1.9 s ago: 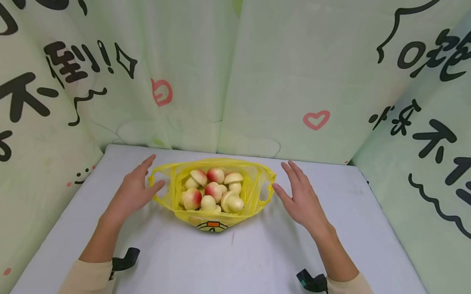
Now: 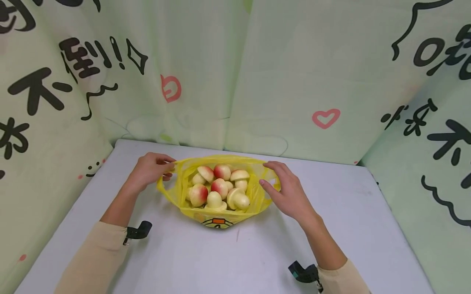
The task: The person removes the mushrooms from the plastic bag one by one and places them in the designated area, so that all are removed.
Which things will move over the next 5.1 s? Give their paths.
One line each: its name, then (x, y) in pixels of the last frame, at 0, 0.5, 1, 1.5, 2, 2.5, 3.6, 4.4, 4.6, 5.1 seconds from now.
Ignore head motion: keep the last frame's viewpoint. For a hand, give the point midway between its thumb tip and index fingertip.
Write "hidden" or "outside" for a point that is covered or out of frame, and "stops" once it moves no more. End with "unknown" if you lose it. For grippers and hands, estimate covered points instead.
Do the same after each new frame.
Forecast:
left hand: (183, 164) (183, 163) (184, 165) (189, 170) (190, 173) stops
right hand: (268, 173) (257, 180) (251, 185) (248, 189) (247, 189) (245, 190) (242, 195) (241, 196) (241, 195) (243, 192)

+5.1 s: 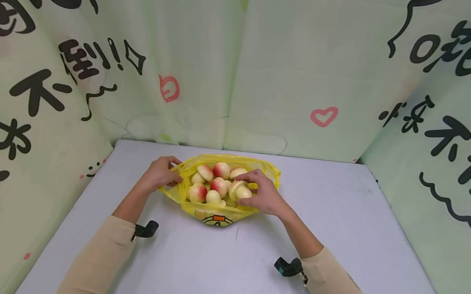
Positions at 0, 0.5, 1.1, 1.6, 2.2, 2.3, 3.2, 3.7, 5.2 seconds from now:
cream mushroom with reddish cap: (240, 192) (243, 188) (251, 185) (267, 180) (284, 174) (286, 174) (291, 173) (283, 175) (281, 180)
right hand: (242, 190) (247, 186) (256, 183) (272, 178) (290, 174) (292, 173) (297, 170) (289, 171) (285, 178)

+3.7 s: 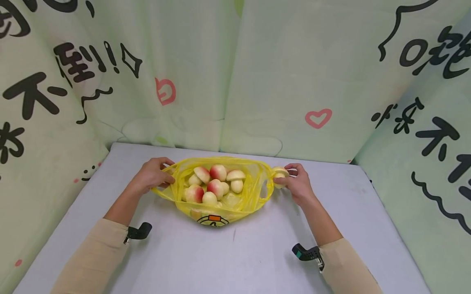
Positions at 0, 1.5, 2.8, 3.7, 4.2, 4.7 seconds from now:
right hand: (285, 172) (281, 179) (284, 176) (282, 164) (271, 164) (263, 165)

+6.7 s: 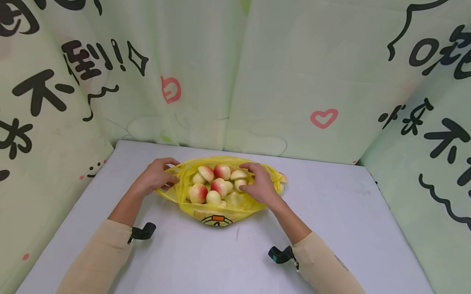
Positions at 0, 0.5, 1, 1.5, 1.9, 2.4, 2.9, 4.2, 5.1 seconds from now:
cream mushroom with reddish cap: (239, 179) (240, 179) (240, 178) (240, 178) (240, 177) (244, 177) (246, 179) (267, 178) (297, 175)
right hand: (246, 176) (245, 177) (247, 178) (246, 178) (246, 176) (249, 178) (251, 179) (272, 180) (301, 176)

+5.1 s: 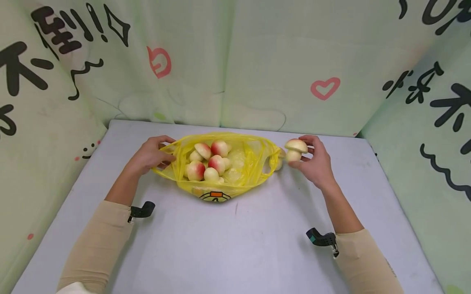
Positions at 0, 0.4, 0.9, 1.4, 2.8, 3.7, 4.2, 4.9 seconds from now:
cream mushroom with reddish cap: (295, 149) (297, 153) (299, 156) (297, 160) (292, 160) (287, 157) stops
right hand: (299, 150) (302, 153) (304, 156) (302, 160) (298, 159) (296, 158) (295, 153) (286, 144)

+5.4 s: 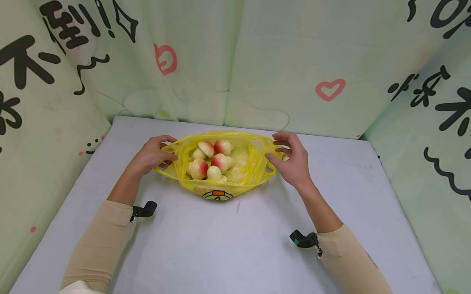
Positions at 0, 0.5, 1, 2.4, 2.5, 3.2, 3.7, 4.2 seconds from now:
right hand: (276, 145) (263, 149) (249, 155) (231, 160) stops

